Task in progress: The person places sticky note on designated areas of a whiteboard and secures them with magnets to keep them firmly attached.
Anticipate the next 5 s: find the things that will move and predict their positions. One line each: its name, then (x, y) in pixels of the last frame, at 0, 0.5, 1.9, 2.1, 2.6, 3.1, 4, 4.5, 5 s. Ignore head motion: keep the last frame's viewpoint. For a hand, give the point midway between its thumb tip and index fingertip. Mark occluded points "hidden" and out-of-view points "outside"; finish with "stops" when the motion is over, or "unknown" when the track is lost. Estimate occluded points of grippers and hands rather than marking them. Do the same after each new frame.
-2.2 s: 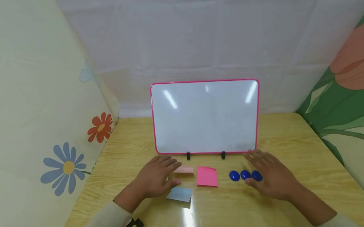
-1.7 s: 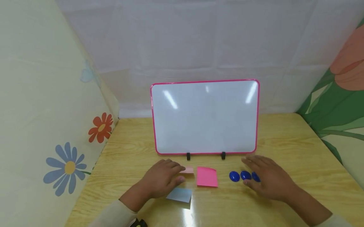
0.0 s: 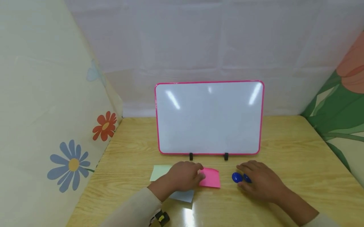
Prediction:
bright pink sticky note: (210, 178) (210, 178) (210, 179) (210, 179) (213, 174) (216, 168) (219, 148) (221, 140) (223, 136)
round blue magnet: (237, 177) (237, 177) (237, 178) (237, 178) (238, 173) (240, 164) (242, 148) (244, 140) (243, 135)
left hand: (197, 172) (195, 170) (193, 171) (193, 172) (194, 167) (197, 161) (202, 140) (205, 132) (206, 127)
right hand: (232, 176) (230, 176) (231, 177) (231, 178) (232, 174) (235, 166) (237, 149) (238, 142) (239, 137)

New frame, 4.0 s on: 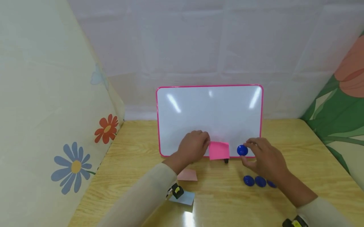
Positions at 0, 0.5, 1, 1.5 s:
bright pink sticky note: (219, 151) (221, 143) (223, 138) (225, 133)
round blue magnet: (242, 150) (244, 143) (243, 137) (241, 132)
left hand: (202, 142) (205, 134) (206, 129) (209, 124)
right hand: (237, 151) (238, 144) (239, 139) (237, 134)

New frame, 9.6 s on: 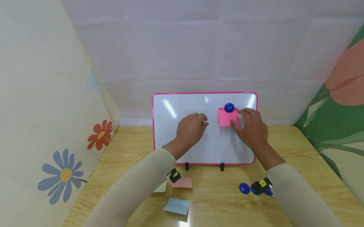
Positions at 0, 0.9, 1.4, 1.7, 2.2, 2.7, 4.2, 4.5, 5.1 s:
left hand: (201, 122) (185, 136) (179, 142) (177, 149) (174, 159) (170, 164) (168, 179) (168, 181) (171, 182)
right hand: (229, 117) (226, 130) (229, 138) (231, 141) (233, 147) (234, 153) (236, 165) (236, 166) (236, 169)

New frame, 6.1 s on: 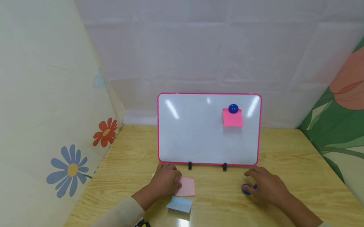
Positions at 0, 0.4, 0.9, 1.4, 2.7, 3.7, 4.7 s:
pale pink sticky note: (185, 186) (186, 186) (185, 186) (185, 186) (185, 187) (186, 183) (189, 172)
round blue magnet: (246, 189) (246, 188) (246, 188) (246, 188) (246, 188) (245, 187) (245, 181)
left hand: (173, 182) (175, 181) (172, 178) (171, 179) (170, 177) (174, 173) (178, 166)
right hand: (238, 182) (238, 185) (240, 187) (239, 191) (240, 192) (239, 189) (239, 183)

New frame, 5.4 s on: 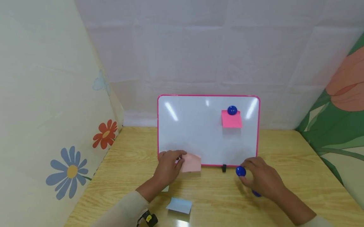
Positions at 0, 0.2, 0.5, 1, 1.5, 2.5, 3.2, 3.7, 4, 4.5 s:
pale pink sticky note: (191, 163) (192, 161) (195, 158) (195, 154) (198, 149) (201, 140) (202, 136) (203, 132) (204, 131) (205, 128)
round blue magnet: (241, 171) (241, 169) (239, 163) (237, 158) (236, 153) (234, 144) (233, 140) (231, 138) (230, 137) (229, 135)
left hand: (179, 157) (180, 156) (183, 152) (185, 147) (187, 142) (190, 134) (190, 130) (192, 127) (193, 125) (193, 122)
right hand: (235, 173) (234, 171) (233, 166) (232, 160) (230, 155) (229, 147) (228, 143) (226, 140) (225, 139) (224, 137)

